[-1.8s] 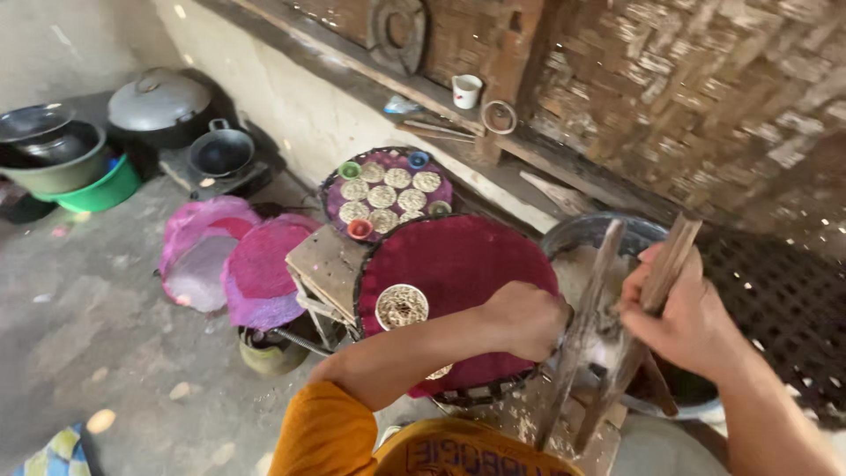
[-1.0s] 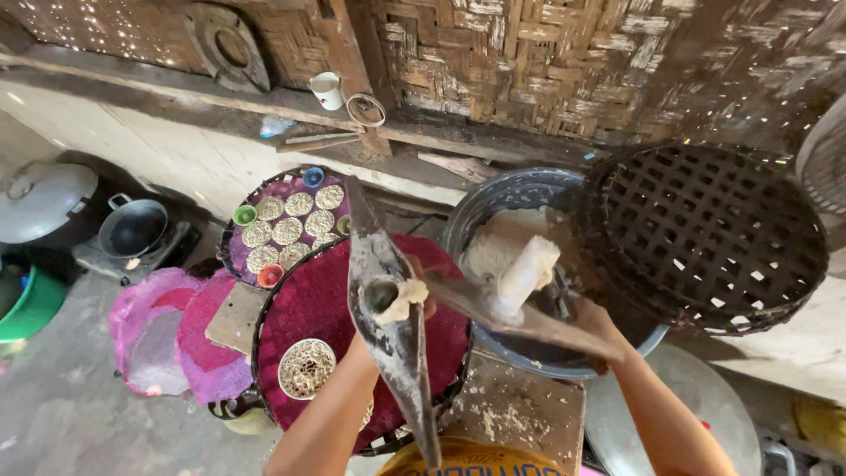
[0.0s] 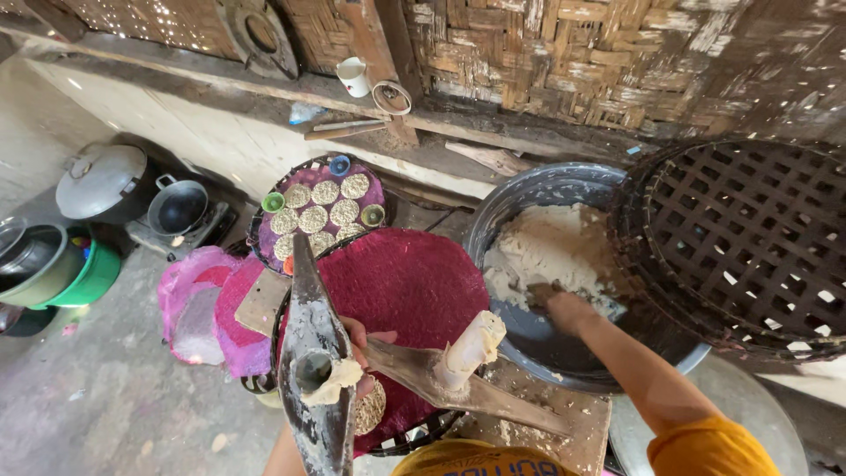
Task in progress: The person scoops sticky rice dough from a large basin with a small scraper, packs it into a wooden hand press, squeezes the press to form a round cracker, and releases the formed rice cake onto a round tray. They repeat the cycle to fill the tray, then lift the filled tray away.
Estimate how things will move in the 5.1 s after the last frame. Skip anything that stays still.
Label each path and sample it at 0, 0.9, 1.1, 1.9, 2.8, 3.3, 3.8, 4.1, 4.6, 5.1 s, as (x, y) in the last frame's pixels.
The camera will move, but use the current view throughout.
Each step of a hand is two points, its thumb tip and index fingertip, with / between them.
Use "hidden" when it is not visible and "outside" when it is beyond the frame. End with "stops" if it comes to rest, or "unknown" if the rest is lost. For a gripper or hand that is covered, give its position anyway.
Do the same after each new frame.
wooden press half with metal barrel: (315, 373) (541, 306) (548, 309) (534, 269) (533, 270) (509, 262) (522, 263) (536, 271) (500, 253) (526, 268)
wooden press half with white plunger: (447, 382) (552, 370) (544, 376) (533, 328) (527, 326) (528, 334) (527, 332) (528, 340) (529, 335) (524, 344)
long wooden-handled dough scraper: (550, 296) (692, 327) (677, 280) (660, 257) (652, 260) (665, 227) (657, 240) (665, 253) (654, 244) (658, 250)
left hand: (341, 346)/(346, 327) (539, 322)/(538, 288) (544, 329)/(544, 295) (543, 279)/(531, 244) (537, 283)/(525, 256) (525, 255)/(532, 237) (530, 267)/(526, 244) (531, 289)/(527, 269) (518, 235)/(534, 237) (541, 275)/(540, 251)
right hand: (542, 309)/(529, 297) (766, 311)/(737, 308) (748, 260)/(712, 232) (685, 244)/(703, 222) (648, 257)/(668, 237) (664, 220)/(687, 201) (637, 242)/(662, 221) (583, 277)/(585, 269) (635, 242)/(653, 225) (576, 266)/(574, 264)

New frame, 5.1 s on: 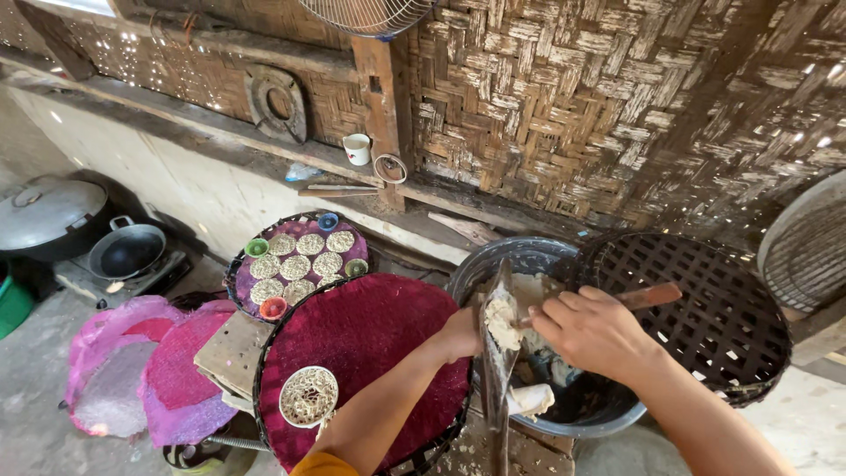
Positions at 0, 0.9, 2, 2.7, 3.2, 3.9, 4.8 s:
wooden press half with metal barrel: (498, 331) (512, 316) (409, 273) (389, 267) (388, 263) (328, 377) (368, 361)
wooden press half with white plunger: (494, 401) (521, 378) (488, 360) (478, 327) (467, 319) (455, 400) (406, 346)
long wooden-handled dough scraper: (608, 303) (582, 336) (572, 333) (566, 357) (584, 338) (574, 382) (574, 382)
left hand: (512, 336)/(509, 317) (520, 305)/(512, 282) (431, 302)/(440, 277) (419, 284)/(416, 264) (430, 275)/(423, 245) (368, 395)/(374, 325) (374, 392)/(379, 351)
right hand: (547, 320)/(545, 318) (573, 335)/(585, 328) (581, 347)/(579, 338) (581, 369)/(576, 371) (598, 351)/(592, 353) (511, 414)/(407, 424) (419, 420)/(419, 320)

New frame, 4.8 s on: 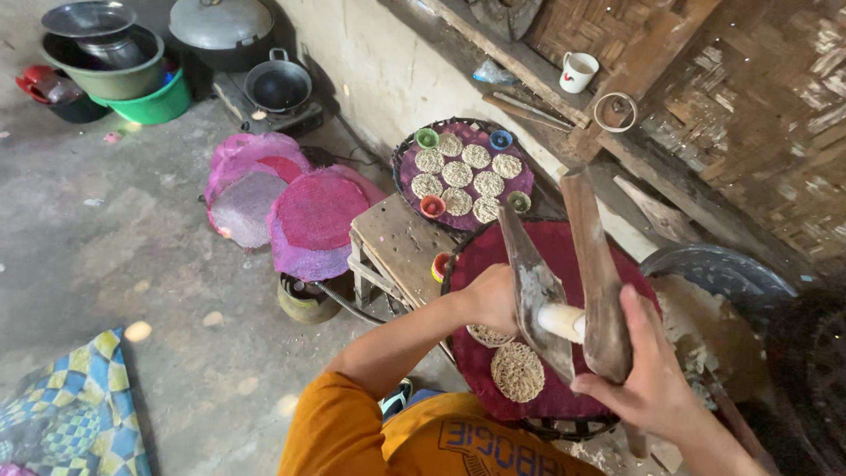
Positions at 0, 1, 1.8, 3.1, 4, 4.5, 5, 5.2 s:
wooden press half with metal barrel: (538, 301) (544, 316) (515, 324) (416, 340) (416, 352) (502, 266) (555, 269) (551, 270)
wooden press half with white plunger: (603, 311) (608, 304) (563, 315) (370, 312) (362, 306) (569, 250) (618, 241) (607, 242)
white plastic ring mold: (490, 327) (490, 327) (490, 327) (487, 328) (494, 276) stops
left hand: (534, 331)/(553, 297) (514, 206)/(533, 171) (444, 204)/(471, 198) (393, 285)/(398, 264) (385, 302)/(393, 282) (478, 249)/(501, 190) (529, 187)/(548, 105) (526, 171)/(539, 115)
right hand: (585, 382)/(635, 294) (658, 357)/(597, 352) (607, 382)/(580, 366) (511, 317)/(522, 320) (517, 269)/(528, 268) (598, 304)/(524, 310) (666, 279)/(584, 317) (650, 277)/(579, 310)

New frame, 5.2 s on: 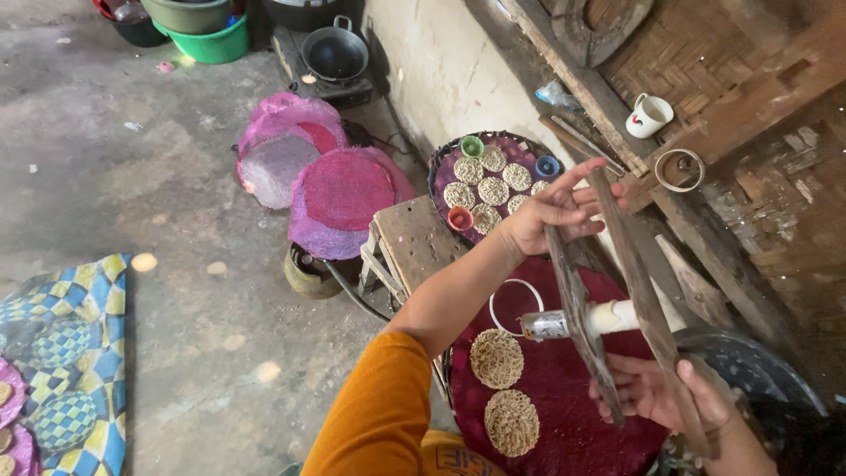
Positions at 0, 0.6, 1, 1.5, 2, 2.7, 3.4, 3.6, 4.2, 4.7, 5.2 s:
wooden press half with metal barrel: (579, 321) (534, 301) (557, 292) (527, 307) (536, 302) (428, 326) (371, 357) (398, 373) (554, 363) (590, 403) (557, 385)
wooden press half with white plunger: (648, 309) (577, 293) (594, 286) (560, 302) (568, 303) (392, 280) (327, 312) (357, 323) (597, 376) (630, 407) (590, 387)
white plastic ring mold: (516, 308) (516, 308) (516, 308) (516, 308) (516, 308) (507, 298) (561, 374) (549, 403) (570, 432) stops
left hand: (581, 214)/(610, 157) (477, 149)/(521, 159) (506, 144)/(540, 157) (474, 164)/(507, 178) (485, 165)/(521, 181) (428, 290)/(423, 280) (389, 331)/(387, 319) (414, 341)/(414, 323) (551, 377)/(555, 333) (559, 242)/(610, 255) (531, 238)/(566, 252)
right hand: (684, 359)/(595, 367) (603, 333)/(562, 333) (620, 330)/(598, 357) (584, 353)/(573, 372) (592, 359)/(580, 371) (537, 288)/(544, 293) (591, 373)/(596, 374) (578, 403)/(584, 403) (623, 447)/(556, 434) (666, 444)/(620, 461) (623, 424)/(604, 464)

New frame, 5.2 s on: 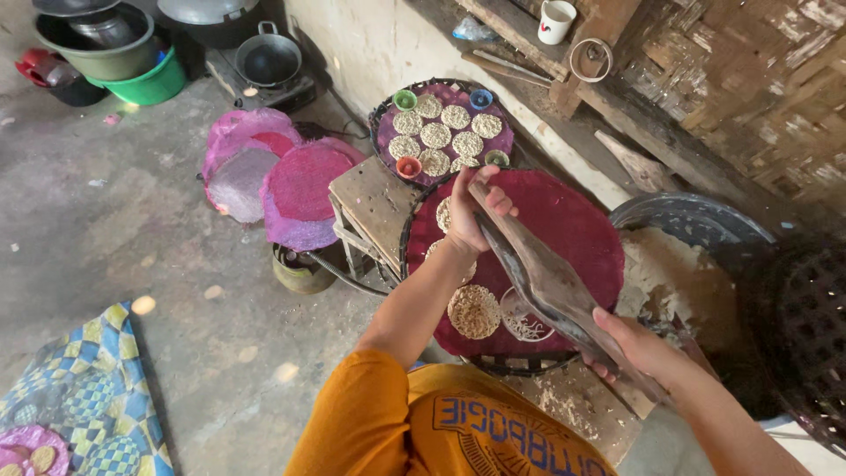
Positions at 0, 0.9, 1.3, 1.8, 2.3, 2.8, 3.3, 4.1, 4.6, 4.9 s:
wooden press half with metal barrel: (526, 290) (522, 301) (572, 253) (629, 326) (493, 259) (308, 254) (240, 263) (302, 232) (292, 264) (311, 266)
wooden press half with white plunger: (555, 282) (546, 297) (606, 248) (715, 327) (803, 364) (421, 221) (355, 223) (416, 240) (415, 262) (435, 270)
long wooden-handled dough scraper: (703, 372) (703, 372) (703, 372) (703, 372) (703, 372) (703, 372) (703, 372) (675, 336) (646, 328) (655, 346)
left hand: (464, 161)/(497, 163) (459, 176)/(484, 189) (566, 281)/(588, 229) (584, 327)/(591, 316) (522, 292)/(552, 252) (331, 238)/(340, 219) (254, 259)/(274, 269) (323, 244)/(327, 246) (320, 271)/(322, 266) (343, 274)/(344, 264)
right hand: (598, 309)/(590, 351) (580, 333)/(572, 352) (619, 316)/(605, 327) (663, 325)/(708, 293) (841, 385)/outside (573, 417)/(591, 393) outside/(657, 465) (684, 340)/(679, 331) (639, 317)/(629, 297) (619, 325)/(615, 320)

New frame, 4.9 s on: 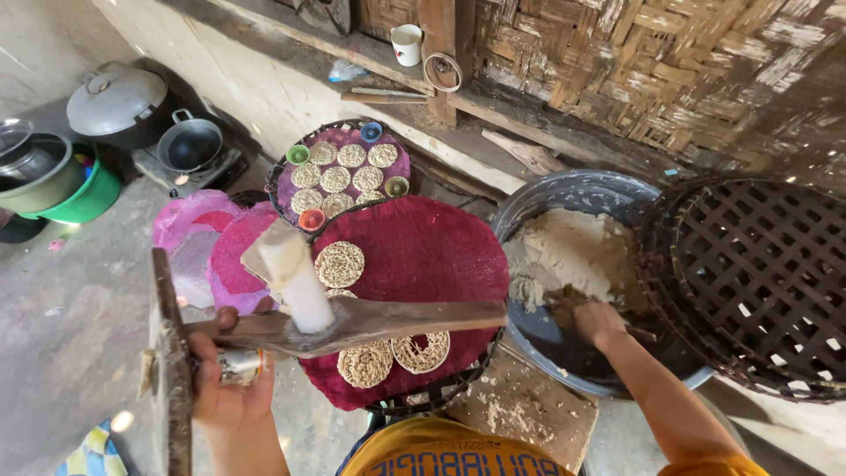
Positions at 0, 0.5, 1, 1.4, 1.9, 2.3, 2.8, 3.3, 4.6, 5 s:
wooden press half with metal barrel: (172, 370) (492, 309) (562, 301) (532, 275) (554, 292) (527, 283) (538, 286) (514, 268) (539, 271) (551, 254)
wooden press half with white plunger: (321, 328) (517, 363) (549, 342) (539, 322) (543, 338) (539, 341) (529, 333) (526, 320) (529, 326) (551, 305)
long wooden-handled dough scraper: (608, 321) (694, 282) (735, 243) (677, 263) (699, 277) (679, 250) (694, 252) (669, 279) (685, 248) (613, 258)
left hand: (214, 366)/(212, 355) (500, 330)/(501, 303) (555, 307)/(548, 285) (539, 277)/(525, 262) (546, 298)/(532, 275) (539, 279)/(539, 250) (535, 283)/(529, 269) (521, 267)/(515, 249) (532, 277)/(523, 262) (539, 252)/(531, 232)
right hand: (563, 312)/(562, 307) (723, 308)/(705, 280) (664, 292)/(642, 274) (698, 278)/(698, 275) (622, 286)/(615, 280) (670, 259)/(692, 245) (642, 269)/(645, 265) (669, 274)/(692, 257) (600, 270)/(600, 262) (627, 267)/(634, 251)

